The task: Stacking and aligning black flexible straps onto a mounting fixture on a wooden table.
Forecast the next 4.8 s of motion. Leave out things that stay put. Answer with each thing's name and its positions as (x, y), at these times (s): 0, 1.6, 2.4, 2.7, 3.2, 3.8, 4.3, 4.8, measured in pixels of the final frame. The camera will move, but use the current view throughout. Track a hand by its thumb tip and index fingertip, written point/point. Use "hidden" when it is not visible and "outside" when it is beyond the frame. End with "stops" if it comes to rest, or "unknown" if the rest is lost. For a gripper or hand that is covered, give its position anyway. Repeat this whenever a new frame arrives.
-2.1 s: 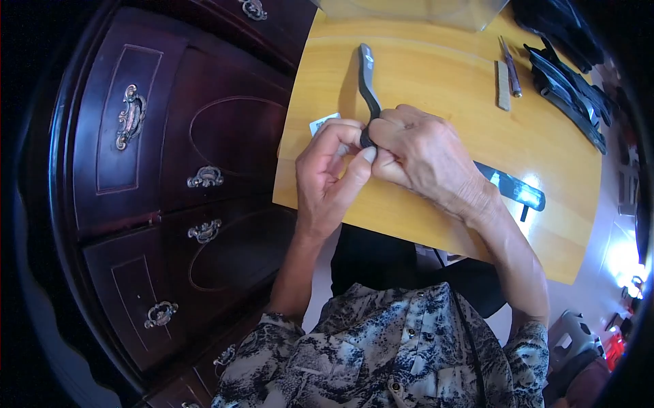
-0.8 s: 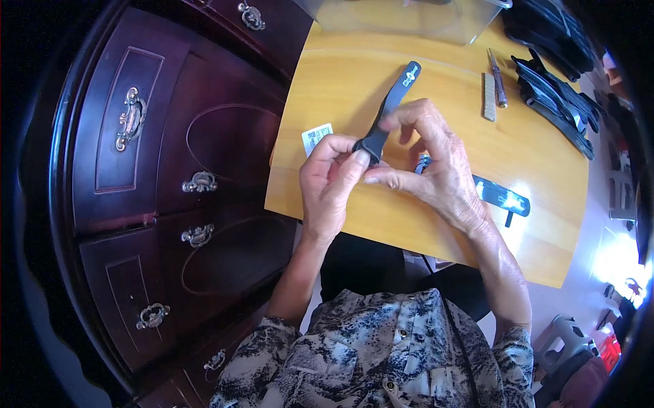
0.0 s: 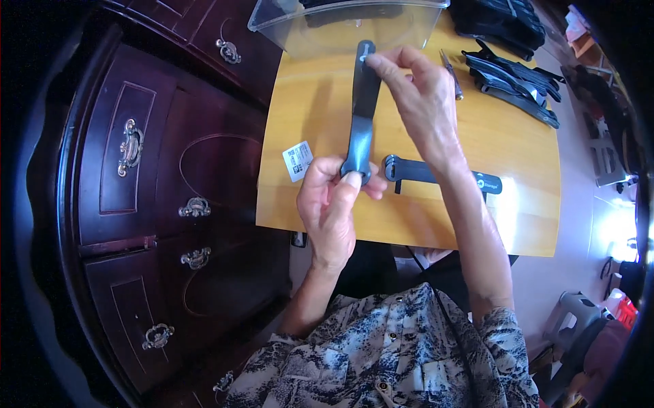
bundle of black straps: (360, 138) (327, 105) stops
black strap with white logo: (365, 87) (564, 202) (434, 223) (425, 217) (431, 218) (438, 217) (445, 210) (444, 201)
left hand: (353, 173)/(355, 168) (313, 148)/(314, 153) (436, 224)/(437, 204) (401, 208)/(403, 187) (384, 203)/(388, 201) (393, 212)/(394, 212) (385, 203)/(391, 195) (381, 199)/(384, 191)
right hand: (377, 55)/(382, 63) (635, 168)/(612, 145) (448, 202)/(459, 207) (429, 228)/(426, 208) (453, 230)/(459, 239) (470, 233)/(471, 219) (481, 225)/(486, 221) (496, 210)/(493, 208)

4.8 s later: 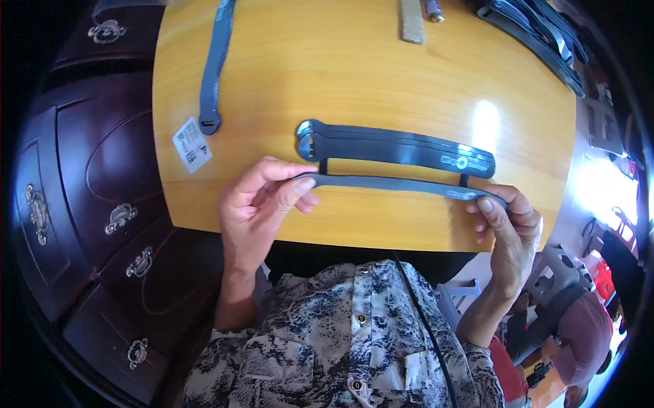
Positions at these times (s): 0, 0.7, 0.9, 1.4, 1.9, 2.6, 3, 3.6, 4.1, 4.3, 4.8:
black strap with white logo: (404, 185) (403, 221) (404, 223) (400, 271) (398, 269) (393, 251) (395, 231) (404, 210) (403, 181) (401, 173) (399, 167)
left hand: (305, 185)/(307, 173) (293, 211)/(287, 207) (288, 211)/(287, 205) (387, 285)/(387, 263) (383, 284)/(386, 267) (383, 268)/(390, 248) (329, 239)/(343, 226) (323, 215)/(340, 194) (307, 182)/(314, 170) (297, 171)/(309, 162) (299, 163)/(300, 156)
right hand: (483, 199)/(479, 193) (475, 245)/(481, 229) (469, 251)/(478, 238) (415, 281)/(419, 271) (407, 273)/(413, 258) (412, 254)/(410, 243) (478, 234)/(479, 227) (473, 228)/(474, 225) (498, 195)/(490, 189) (498, 190)/(489, 182) (497, 185)/(491, 188)

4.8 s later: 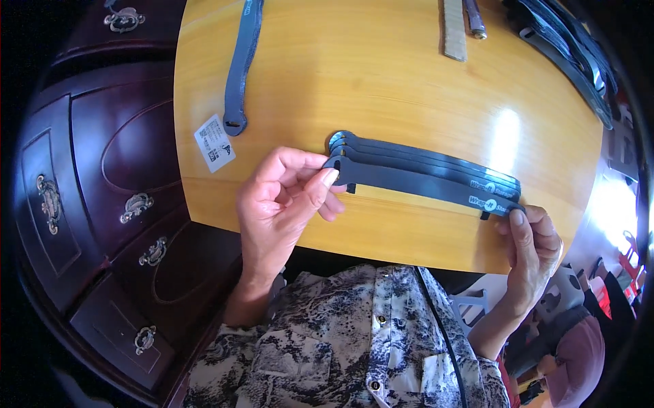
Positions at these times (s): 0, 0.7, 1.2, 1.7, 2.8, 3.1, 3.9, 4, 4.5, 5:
left hand: (328, 173)/(329, 165) (338, 170)/(330, 170) (338, 171)/(332, 166) (338, 175)/(331, 175) (341, 168)/(327, 178) (342, 167)/(330, 180) (329, 163)/(311, 171) stops
right hand: (518, 211)/(513, 213) (525, 212)/(523, 219) (527, 213)/(524, 221) (522, 215)/(521, 227) (522, 212)/(522, 225) (520, 215)/(521, 229) (504, 208)/(512, 218) (505, 208)/(512, 218) (498, 209)/(508, 220) (499, 208)/(509, 218)

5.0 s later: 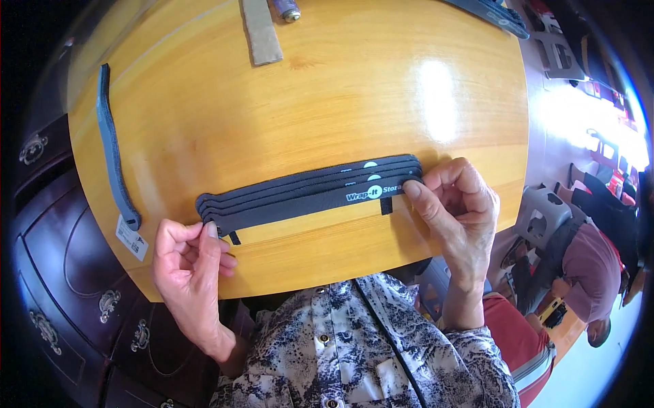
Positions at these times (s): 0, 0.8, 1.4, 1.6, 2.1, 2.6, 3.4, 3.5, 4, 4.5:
black strap with white logo: (312, 203) (311, 207) (312, 202) (314, 200) (305, 182) stops
right hand: (408, 188)/(427, 193) (408, 188)/(426, 193) (411, 176)/(432, 168) (409, 173)/(431, 177) (416, 220)/(431, 216) (327, 195)/(349, 184) (392, 158)/(398, 158) (396, 153)/(406, 155) (354, 153)/(381, 169) (245, 247)/(285, 246)

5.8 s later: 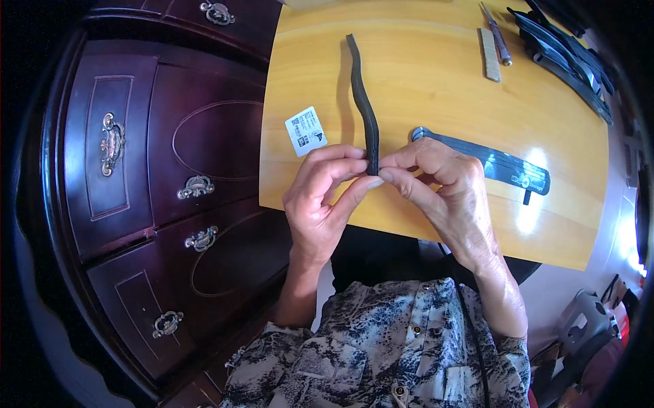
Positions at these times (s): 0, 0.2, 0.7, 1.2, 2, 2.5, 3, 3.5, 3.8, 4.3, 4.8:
bundle of black straps: (365, 105) (362, 108) (374, 102) (377, 100) (357, 89) (353, 88) (354, 86) (360, 78) (356, 76) (347, 72) (354, 71)
left hand: (374, 178)/(363, 165) (378, 180)/(365, 165) (388, 171)/(377, 157) (384, 169)/(377, 155) (363, 156)/(352, 144) (357, 149)/(347, 142) (356, 143)/(350, 135) (361, 146)/(352, 129) (356, 140)/(348, 124) (352, 133)/(347, 121) (349, 131)/(344, 121)
right hand: (392, 176)/(392, 165) (395, 178)/(397, 166) (406, 168)/(409, 159) (400, 169)/(407, 162) (381, 152)/(385, 149) (379, 150)/(378, 136) (377, 135)/(373, 124) (375, 136)/(378, 128) (368, 134)/(370, 124) (363, 133)/(365, 120) (353, 136)/(368, 122)

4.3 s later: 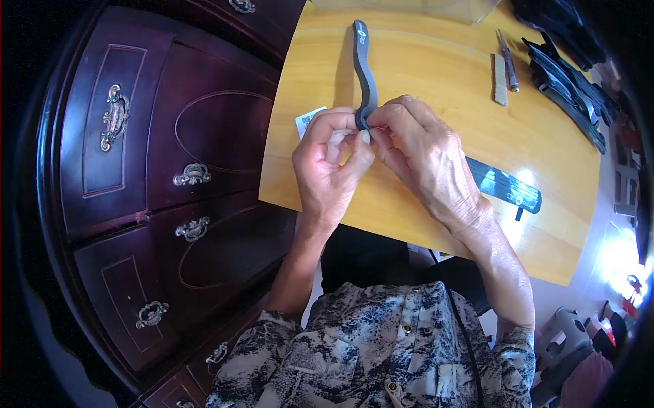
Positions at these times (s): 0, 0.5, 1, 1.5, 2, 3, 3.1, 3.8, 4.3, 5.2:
bundle of black straps: (366, 78) (372, 77) (379, 81) (372, 83) (372, 80) (382, 88) (374, 88) (384, 63) (438, 66) (398, 94)
left hand: (365, 137)/(363, 124) (363, 135)/(361, 124) (357, 131)/(359, 119) (365, 144)/(363, 131) (358, 141)/(354, 129) (349, 125)/(359, 133) (338, 127)/(355, 132) (335, 121)/(345, 123) (376, 135)/(389, 144) (354, 176)/(364, 174)
right hand: (379, 138)/(382, 126) (368, 140)/(384, 128) (374, 136)/(382, 128) (382, 139)/(387, 133) (363, 143)/(377, 130) (376, 140)/(393, 146) (377, 127)/(391, 142) (358, 151)/(377, 87) (391, 105)/(391, 91) unknown

